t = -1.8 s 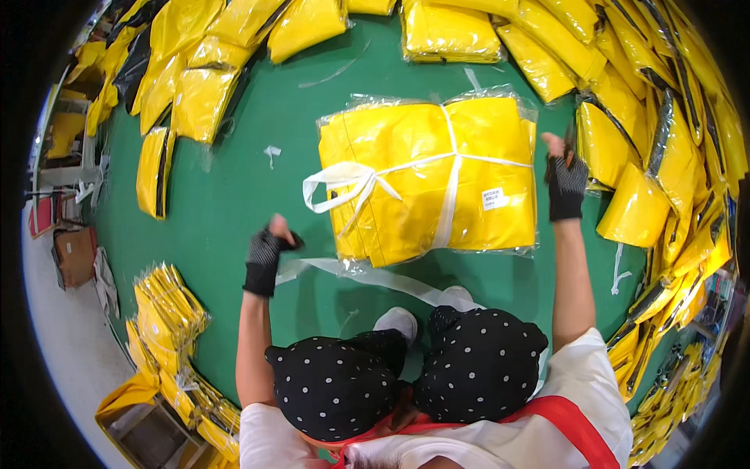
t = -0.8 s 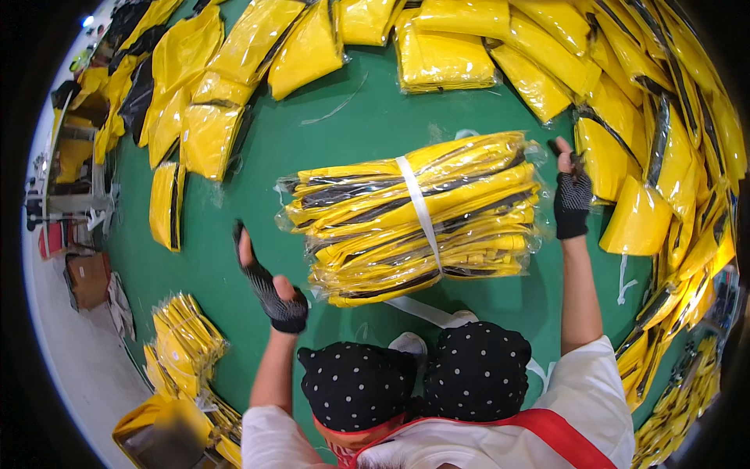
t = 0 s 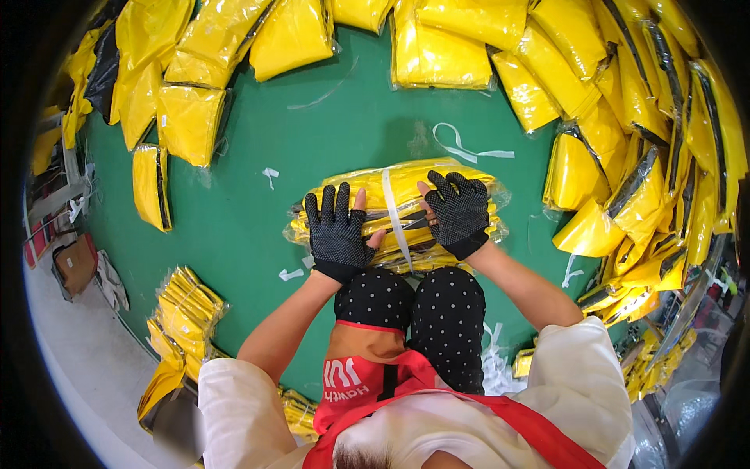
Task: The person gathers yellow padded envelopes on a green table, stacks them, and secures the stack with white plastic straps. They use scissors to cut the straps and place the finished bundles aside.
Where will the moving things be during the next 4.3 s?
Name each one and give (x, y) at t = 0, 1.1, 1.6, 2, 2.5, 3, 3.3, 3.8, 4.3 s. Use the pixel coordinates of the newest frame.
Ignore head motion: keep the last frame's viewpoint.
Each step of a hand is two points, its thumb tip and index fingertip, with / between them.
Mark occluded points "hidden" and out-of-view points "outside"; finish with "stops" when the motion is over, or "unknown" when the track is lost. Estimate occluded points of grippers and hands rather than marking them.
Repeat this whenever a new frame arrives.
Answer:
tied bundle of yellow envelopes: (396, 213) (383, 147) (236, 303) (227, 348) (212, 349) hidden hidden hidden hidden
orange-handled snips: hidden hidden hidden (258, 299) (369, 323) (509, 332) (481, 330) (588, 204) hidden
long white strap: hidden hidden hidden hidden (318, 270) (437, 297) (430, 255) (557, 170) (448, 191)
left hand: (379, 232)/(360, 192) (300, 172)/(310, 153) (241, 344)/(234, 338) (257, 331)/(244, 336) (237, 339)/(221, 345) (371, 277)/(383, 255) (327, 144)/(325, 139) (231, 80)/(226, 72) (212, 108)/(208, 98)
right hand: (430, 210)/(428, 183) (451, 105)/(443, 102) (261, 209)/(258, 213) (254, 307)/(256, 293) (275, 265)/(275, 257) (511, 324)/(508, 315) (485, 324)/(478, 315) (565, 202)/(563, 196) (580, 269)/(574, 266)

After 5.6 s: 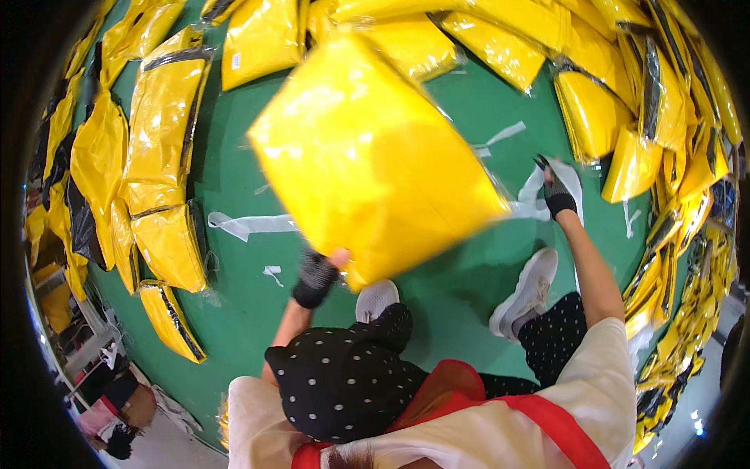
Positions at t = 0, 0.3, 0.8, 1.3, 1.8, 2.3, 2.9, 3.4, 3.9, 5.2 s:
long white strap: (267, 224) (313, 223) (515, 223) (535, 154) (538, 196) stops
yellow padded envelope: (375, 158) (434, 226) (445, 219) (443, 222) (443, 222) (443, 222) (443, 222) hidden hidden hidden
yellow padded envelope: (404, 47) (404, 47) (404, 47) (404, 47) (407, 59) (483, 214) (582, 192) (536, 191) (516, 192) (518, 230)
left hand: (322, 253)/(322, 233) (404, 297)/(398, 281) (450, 258)/(443, 216) (342, 97)/(326, 97) (323, 79)/(334, 75) (383, 272)/(377, 253) (402, 248)/(406, 210) (458, 229)/(445, 179) (487, 213)/(490, 163) (638, 80)/(627, 77)
right hand: (538, 167)/(544, 156) (498, 201)/(500, 190) (631, 238)/(643, 247) (562, 124)/(555, 141) (597, 251)/(613, 233) (596, 217)/(598, 208) (537, 237)/(526, 198) (527, 295)/(519, 271) (491, 295)/(480, 255) (631, 176)/(623, 172)

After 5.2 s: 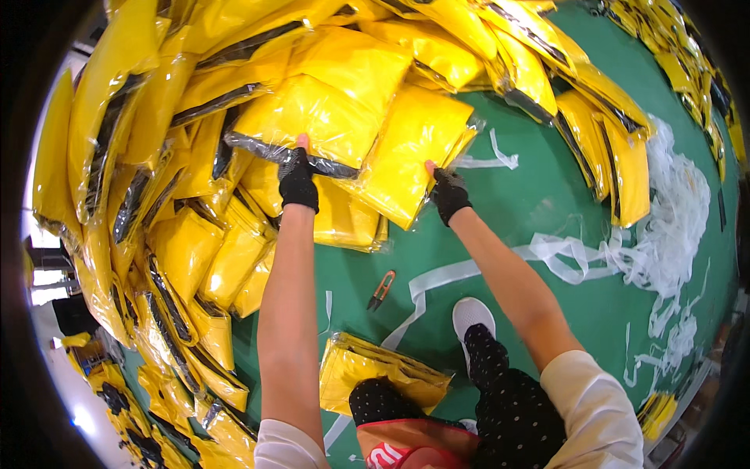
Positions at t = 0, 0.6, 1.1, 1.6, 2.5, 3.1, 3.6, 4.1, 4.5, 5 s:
yellow padded envelope: (307, 123) (447, 228) (512, 221) hidden hidden hidden hidden hidden hidden hidden
yellow padded envelope: (410, 152) (561, 219) (449, 229) (434, 226) (378, 384) (394, 376) (400, 376) stops
yellow padded envelope: (340, 217) (340, 217) (340, 217) (340, 217) (340, 217) (340, 217) (340, 217) (365, 208) (534, 209) (405, 240)
yellow padded envelope: (249, 246) (249, 246) (249, 246) (249, 246) (249, 246) (249, 246) (249, 246) (247, 254) (393, 231) (387, 301)
left hand: (306, 140)/(311, 140) (464, 291)/(459, 289) (418, 215)/(408, 198) (339, 227)/(362, 213) (338, 386)/(293, 373) (361, 363)/(325, 347) (252, 270)/(263, 267) (248, 269)/(251, 261) (376, 274)/(371, 262) (369, 246)/(380, 243)
right hand: (436, 164)/(434, 165) (624, 265)/(621, 268) (509, 237)/(512, 231) (481, 174)/(454, 170) (379, 398)/(371, 358) (418, 397)/(384, 382) (391, 211)/(395, 202) (432, 192)/(431, 190) (594, 190)/(588, 175) (455, 209)/(467, 195)

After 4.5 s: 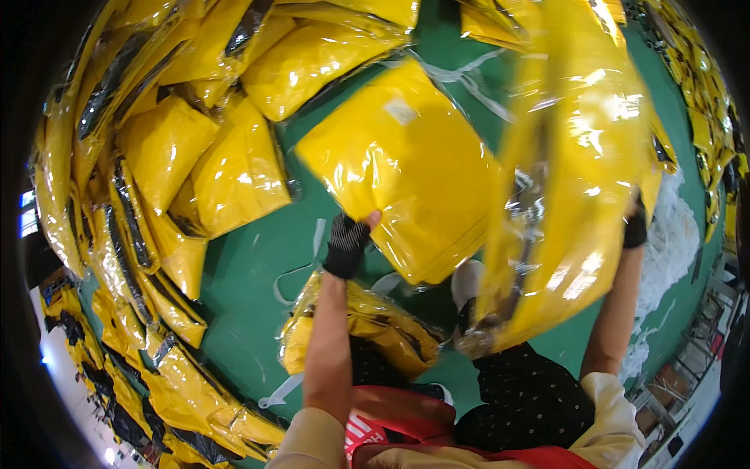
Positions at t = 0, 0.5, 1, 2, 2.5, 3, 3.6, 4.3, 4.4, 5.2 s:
yellow padded envelope: (562, 188) (421, 183) (257, 289) (329, 330) (332, 317) (284, 352) (284, 352) (284, 352) (284, 352) hidden
yellow padded envelope: (401, 170) (381, 249) hidden hidden hidden hidden hidden hidden hidden hidden
yellow padded envelope: hidden hidden hidden hidden hidden hidden hidden hidden (50, 154) (371, 378)
left hand: (373, 215)/(367, 201) (373, 181)/(381, 180) (280, 354)/(275, 329) (327, 323)/(293, 309) (338, 306)/(310, 297) unknown
right hand: (617, 189)/(612, 173) (476, 162)/(487, 151) (363, 309)/(348, 232) (385, 353)/(394, 312) (380, 318)/(391, 294) unknown

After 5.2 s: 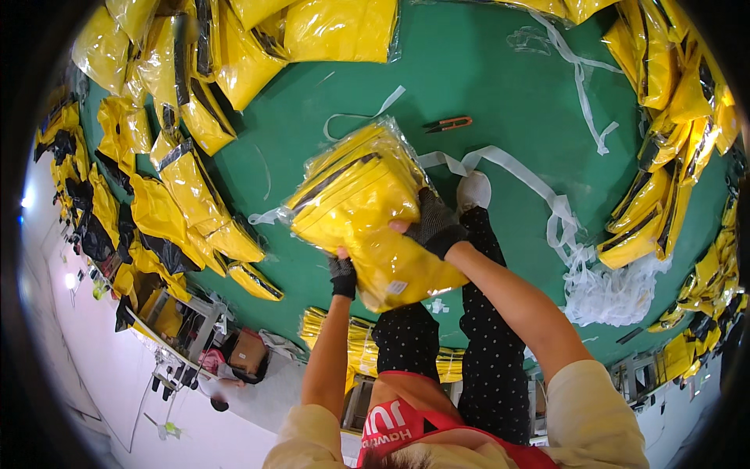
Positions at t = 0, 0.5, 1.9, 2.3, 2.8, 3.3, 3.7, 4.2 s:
yellow padded envelope: (375, 229) (366, 228) (372, 178) (359, 198) (359, 198) (359, 198) (359, 198) hidden
yellow padded envelope: hidden hidden hidden hidden outside outside (311, 34) (351, 263)
left hand: (338, 248)/(340, 243) (361, 233)/(345, 197) (379, 194)/(361, 166) (164, 18)/(169, 25) (169, 36)/(185, 11) (149, 16)/outside (145, 125)/(187, 83) (338, 303)/(340, 288)
right hand: (392, 225)/(411, 190) (387, 222)/(377, 198) (403, 151)/(408, 129) unknown

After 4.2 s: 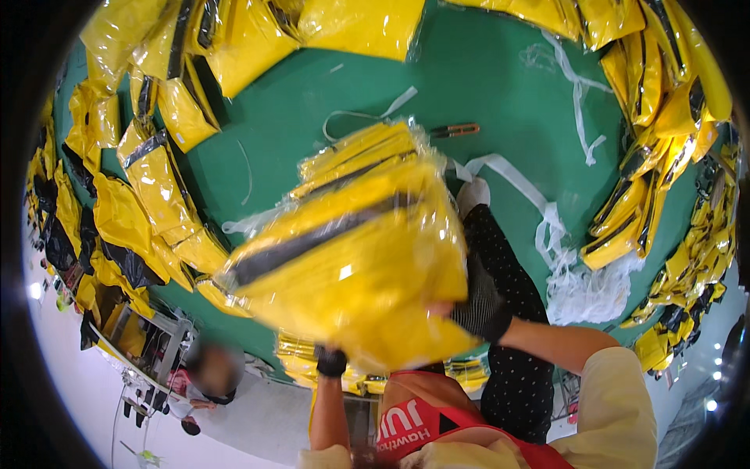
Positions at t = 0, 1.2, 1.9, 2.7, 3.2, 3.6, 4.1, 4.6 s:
yellow padded envelope: (357, 276) (377, 226) (383, 194) (384, 178) (387, 209) (392, 209) (395, 209) (389, 206)
yellow padded envelope: (483, 102) (483, 102) (483, 102) (483, 102) (480, 106) (477, 83) stops
left hand: (340, 320)/(338, 304) (400, 198)/(367, 150) (391, 192)/(362, 148) (377, 167)/(365, 138) (380, 184)/(354, 148) (396, 199)/(376, 160) (408, 157)/(411, 131) (429, 182)/(410, 123)
right hand: (422, 301)/(441, 241) (404, 273)/(401, 243) (400, 247)/(399, 229) (392, 175)/(422, 141) (459, 144)/(461, 148) (443, 154)/(440, 144) (440, 172)/(437, 171) (482, 150)/(480, 150)

